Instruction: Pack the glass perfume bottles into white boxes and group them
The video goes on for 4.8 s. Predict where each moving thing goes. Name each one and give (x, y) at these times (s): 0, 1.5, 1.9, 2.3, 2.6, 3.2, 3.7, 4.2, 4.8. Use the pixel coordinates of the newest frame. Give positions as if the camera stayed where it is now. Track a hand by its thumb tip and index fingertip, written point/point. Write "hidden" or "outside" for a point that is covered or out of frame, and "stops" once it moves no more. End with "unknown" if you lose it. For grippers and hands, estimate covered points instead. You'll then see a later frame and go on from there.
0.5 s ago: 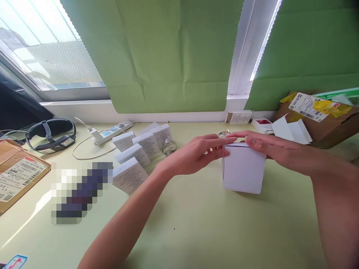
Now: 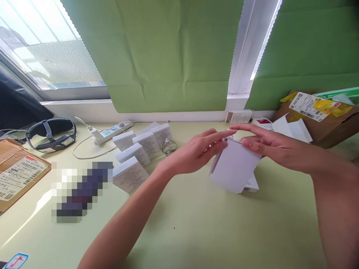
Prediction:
plain white cardboard insert: (234, 166) (235, 153) (237, 151) (237, 147) (237, 148) (236, 150) (231, 156) (227, 158) (229, 147)
left hand: (224, 146)/(238, 132) (224, 145)/(236, 144) (232, 149)/(239, 144) (232, 147)/(238, 145) (232, 147)/(239, 146) (234, 148)/(239, 146) (237, 151)/(253, 142) (235, 153)/(250, 147) (216, 131)/(214, 124)
right hand: (244, 141)/(230, 128) (250, 147)/(237, 126) (250, 147)/(237, 125) (250, 143)/(235, 125) (250, 147)/(234, 126) (247, 153)/(233, 126) (246, 157)/(232, 137) (242, 166)/(225, 139) (243, 137)/(236, 118)

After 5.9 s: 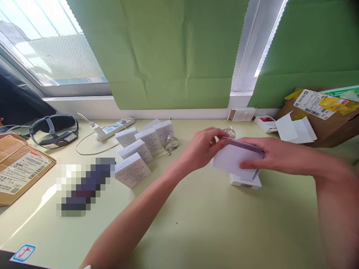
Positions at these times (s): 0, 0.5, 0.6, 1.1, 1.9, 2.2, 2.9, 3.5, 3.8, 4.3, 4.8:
plain white cardboard insert: (237, 158) (260, 126) (257, 123) (257, 122) (259, 121) (256, 125) (251, 135) (247, 140) (247, 142) (244, 141) (248, 130)
white printed perfume box: (246, 179) (246, 179) (245, 171) (240, 172) (239, 173) (234, 156) (233, 163) (235, 165) (234, 166) (234, 166) (236, 163)
left hand: (231, 139)/(231, 138) (245, 186)/(238, 154) (244, 191)/(239, 154) (239, 186)/(234, 152) (234, 167)/(243, 153) (227, 157)/(233, 145) (234, 163)/(240, 146) (234, 154)/(238, 144) (233, 154)/(239, 144) (232, 151)/(235, 150) (230, 152)/(238, 133)
right hand: (245, 164)/(230, 149) (259, 129)/(256, 122) (257, 128)/(254, 119) (260, 125)/(254, 112) (257, 126)/(250, 114) unknown

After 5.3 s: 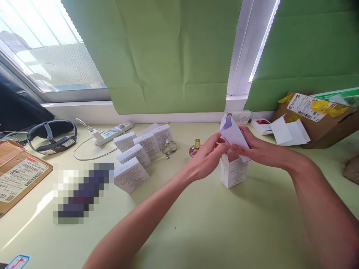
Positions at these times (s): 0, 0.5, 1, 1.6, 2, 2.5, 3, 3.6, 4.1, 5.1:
plain white cardboard insert: (234, 136) (234, 140) (240, 133) (240, 139) (239, 143) (239, 142) (236, 139) (235, 139) (232, 144) (229, 153)
white printed perfume box: (233, 170) (233, 170) (227, 164) (229, 165) (229, 166) (228, 165) (226, 165) stops
left hand: (230, 143)/(235, 143) (231, 147)/(232, 147) (226, 160)/(229, 138) (229, 148)/(232, 142) (230, 150)/(231, 149) (229, 151)/(232, 145) (224, 147)/(228, 146) (224, 144)/(229, 149) (223, 143)/(225, 136) (225, 153)/(230, 143)
right hand: (231, 150)/(227, 128) (244, 142)/(232, 132) (251, 141)/(242, 121) (247, 153)/(235, 144) (246, 151)/(236, 141) (251, 124)/(250, 132) (247, 121)/(248, 128) (246, 125)/(245, 130) (240, 131)/(240, 136) (235, 149)/(241, 149)

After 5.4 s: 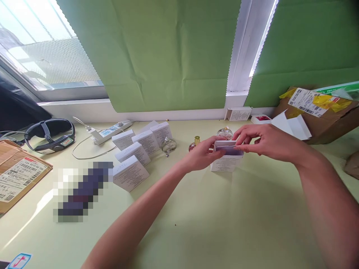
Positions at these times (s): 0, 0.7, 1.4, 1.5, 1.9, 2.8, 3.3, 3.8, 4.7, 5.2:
pink glass perfume bottle with gold cap: (195, 143) (195, 143) (195, 143) (195, 143) (198, 147) (198, 135) (223, 139) (236, 149) (230, 145) (227, 144)
left hand: (226, 152)/(229, 143) (225, 153)/(228, 141) (220, 145)/(218, 127) (212, 138)/(210, 119) (203, 150)/(196, 139) (202, 136)/(195, 140) (228, 140)/(225, 139) (236, 158)/(233, 145) (215, 154)/(223, 147) (217, 160)/(223, 151)
right hand: (237, 147)/(237, 148) (234, 147)/(237, 151) (235, 143)/(233, 133) (234, 143)/(232, 135) (236, 146)/(233, 141) (248, 125)/(249, 120) (237, 140)/(229, 127) (244, 153)/(240, 149) unknown

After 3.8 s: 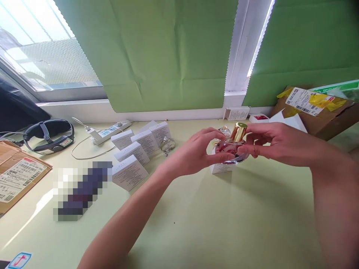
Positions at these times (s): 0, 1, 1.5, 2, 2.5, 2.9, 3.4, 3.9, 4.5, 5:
pink glass perfume bottle with gold cap: (233, 148) (227, 144) (225, 143) (224, 145) (222, 147) (222, 147) (223, 150) (224, 152) stops
left hand: (233, 156)/(230, 144) (213, 153)/(221, 147) (215, 159)/(221, 150) (213, 159)/(223, 146) (216, 159)/(223, 145) (221, 156)/(220, 154) (220, 156)/(221, 151) (220, 157)/(221, 152) (219, 157)/(221, 152) (215, 151)/(222, 142)

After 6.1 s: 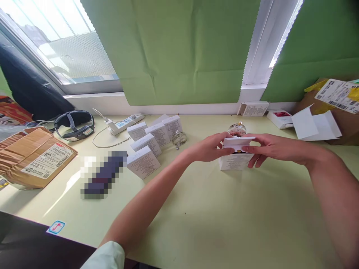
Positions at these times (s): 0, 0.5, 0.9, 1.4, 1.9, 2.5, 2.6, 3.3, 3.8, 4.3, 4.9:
white printed perfume box: (235, 155) (228, 154) (228, 154) (222, 156) (220, 157) stops
left hand: (233, 151)/(234, 146) (224, 147)/(230, 144) (225, 147)/(230, 143) (224, 153)/(229, 145) (218, 152)/(225, 146) (219, 153)/(225, 145) (222, 153)/(225, 147) (220, 151)/(226, 147) (220, 152)/(225, 147) (220, 154)/(226, 147) (221, 151)/(226, 148)
right hand: (245, 150)/(236, 146) (232, 149)/(224, 138) (233, 149)/(225, 137) (229, 150)/(220, 145) (225, 147)/(218, 145) (229, 145)/(217, 140) (229, 147)/(218, 141) (229, 151)/(217, 140) stops

